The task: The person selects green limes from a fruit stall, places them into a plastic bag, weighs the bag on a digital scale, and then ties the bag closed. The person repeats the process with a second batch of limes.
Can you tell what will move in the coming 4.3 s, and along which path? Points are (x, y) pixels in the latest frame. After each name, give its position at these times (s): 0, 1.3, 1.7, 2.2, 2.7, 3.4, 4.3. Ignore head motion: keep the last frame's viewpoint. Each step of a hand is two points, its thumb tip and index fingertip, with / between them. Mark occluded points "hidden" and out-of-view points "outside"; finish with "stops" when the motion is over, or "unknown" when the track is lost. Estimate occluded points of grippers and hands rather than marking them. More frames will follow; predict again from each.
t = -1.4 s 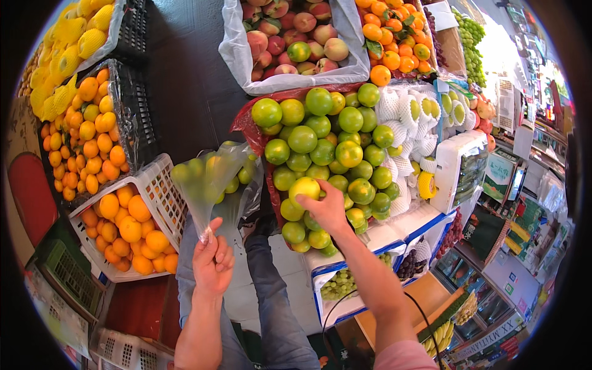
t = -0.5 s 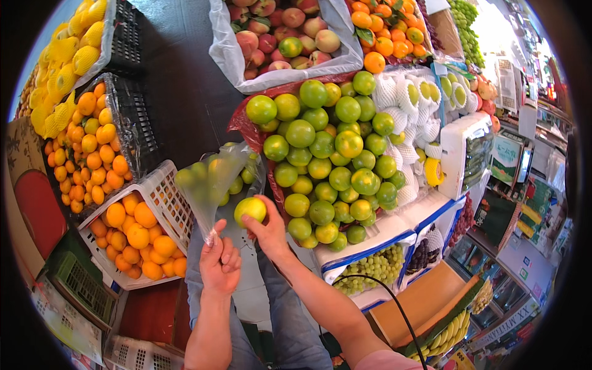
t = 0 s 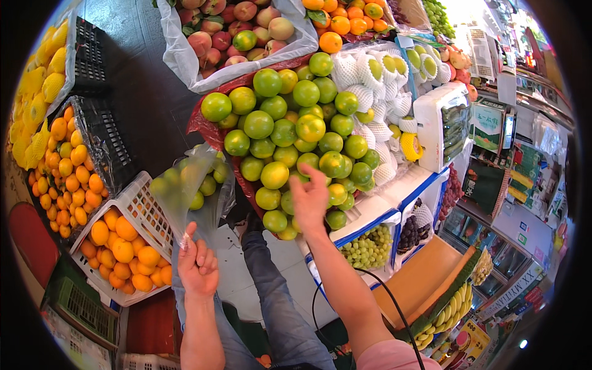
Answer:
green lime: (308, 163) (309, 165) (299, 187) hidden hidden hidden hidden
yellowish lime: (337, 194) (337, 194) (337, 194) (335, 194) (287, 212) (190, 210) (188, 209)
green lime: (361, 173) (361, 173) (361, 173) (361, 173) (361, 173) (361, 173) (300, 195)
right hand: (293, 180)/(307, 163) (306, 172)/(319, 158) (286, 197)/(299, 176) (333, 197)/(347, 188) (303, 210)/(285, 202) (344, 184)/(358, 176) (297, 210)/(298, 176)

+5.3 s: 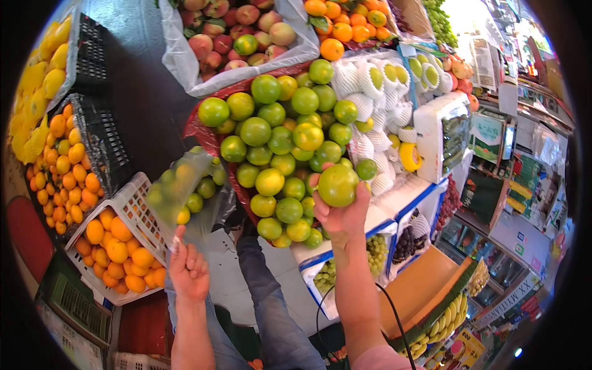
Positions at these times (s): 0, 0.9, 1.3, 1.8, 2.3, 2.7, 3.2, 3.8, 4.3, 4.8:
green lime: (339, 185) (336, 174) (342, 168) (342, 168) (342, 168) (342, 168) (342, 168) (342, 168) (342, 168) hidden
large yellow-green lime: (337, 178) (337, 178) (319, 178) (299, 163) (287, 107) stops
green lime: hidden hidden hidden hidden hidden (342, 188) (314, 211) hidden hidden hidden
mottled green lime: hidden hidden hidden hidden hidden hidden hidden (339, 191) (338, 190) (283, 208)
right hand: (365, 175)/(329, 168) (331, 177)/(351, 169) (318, 174)/(315, 173) (296, 172)/(307, 148) (298, 118)/(310, 99) (317, 192)/(329, 175) (338, 204)/(302, 200) (245, 216)/(249, 202) (334, 199)/(342, 179) (307, 208)/(278, 193)

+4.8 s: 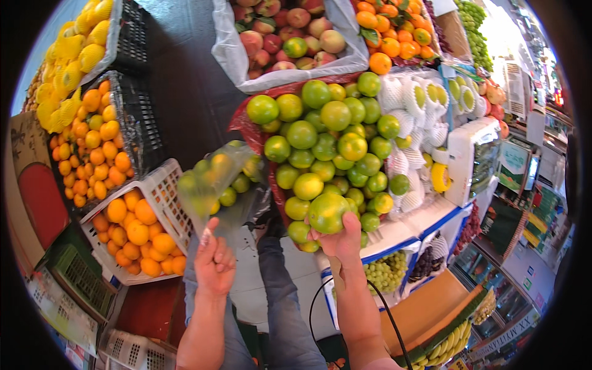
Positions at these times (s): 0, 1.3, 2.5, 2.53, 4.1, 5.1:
yellowish lime: (382, 203) (382, 203) (380, 185) (381, 187) (341, 181) hidden
right hand: (345, 216)/(318, 198) (379, 210)/(356, 199) (372, 180)/(378, 184) (371, 183)/(378, 185) (326, 191)/(345, 171) (285, 225)/(286, 216)

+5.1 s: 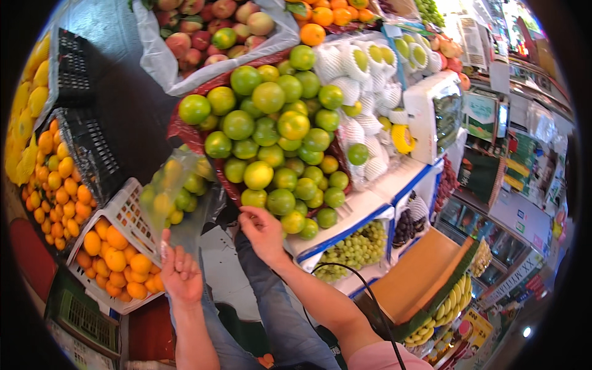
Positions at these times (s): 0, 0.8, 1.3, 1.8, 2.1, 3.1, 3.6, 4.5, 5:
clear plastic bag of limes: (176, 192) (183, 196) (180, 197) (179, 196) (179, 195) (169, 192) (164, 195) hidden hidden
green lime: (327, 217) (327, 217) (330, 199) hidden hidden hidden hidden hidden hidden
green lime: (308, 228) (308, 228) (308, 228) (323, 210) hidden hidden hidden hidden hidden
right hand: (245, 220)/(244, 210) (328, 191)/(335, 183) (328, 204)/(335, 190) (317, 215)/(327, 198) (285, 227)/(300, 208) (199, 196)/(217, 165) (188, 209)/(203, 217) unknown

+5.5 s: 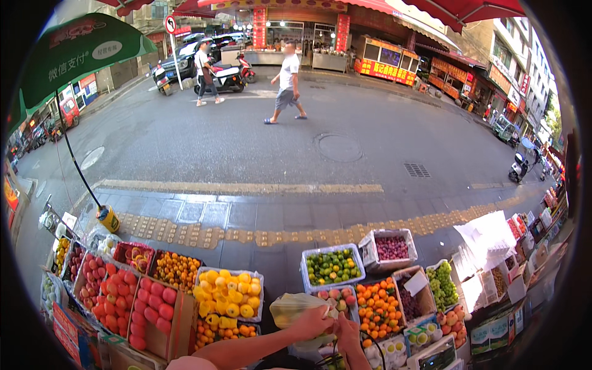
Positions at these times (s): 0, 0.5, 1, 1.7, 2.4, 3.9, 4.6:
clear plastic bag of limes: (298, 313) (310, 201) (354, 198) (387, 210) (401, 215) (476, 320) hidden
left hand: (332, 318)/(330, 311) (321, 199)/(321, 195) (259, 176)/(257, 178) (323, 145)/(320, 147) (436, 163)/(435, 165) (499, 274)/(498, 274) (526, 314)/(522, 314)
right hand: (344, 312)/(333, 322) (347, 201)/(340, 205) (366, 194)/(360, 196) (400, 215)/(398, 216) (400, 222)/(397, 220) (476, 319)/(475, 315) unknown

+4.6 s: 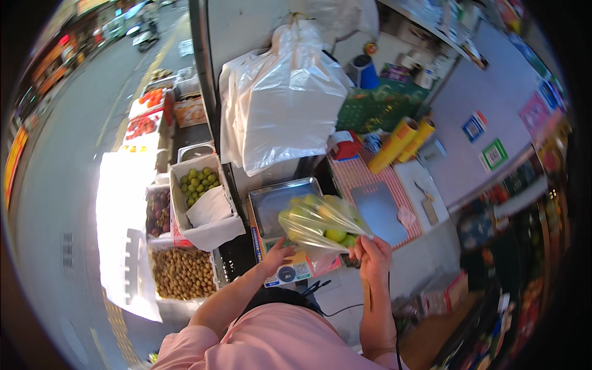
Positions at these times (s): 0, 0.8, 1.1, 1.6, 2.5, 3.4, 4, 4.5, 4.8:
clear plastic bag of limes: (319, 222) (292, 206) (288, 211) (287, 210) (301, 198) (295, 202) (290, 201) (302, 192) (293, 192)
left hand: (293, 247)/(284, 237) (263, 263)/(259, 259) (250, 300)/(249, 299) (263, 275)/(261, 274) (280, 188)/(280, 192) (277, 206)/(282, 211) (264, 198)/(270, 199) (268, 180)/(272, 184) (259, 189)/(262, 186)
right hand: (365, 236)/(358, 242) (296, 179)/(295, 185) (295, 185)/(295, 190) (296, 189)/(297, 192) (316, 157)/(318, 166) (289, 233)/(287, 229) (293, 188)/(295, 189) (336, 167)/(335, 175) (328, 166)/(326, 173)

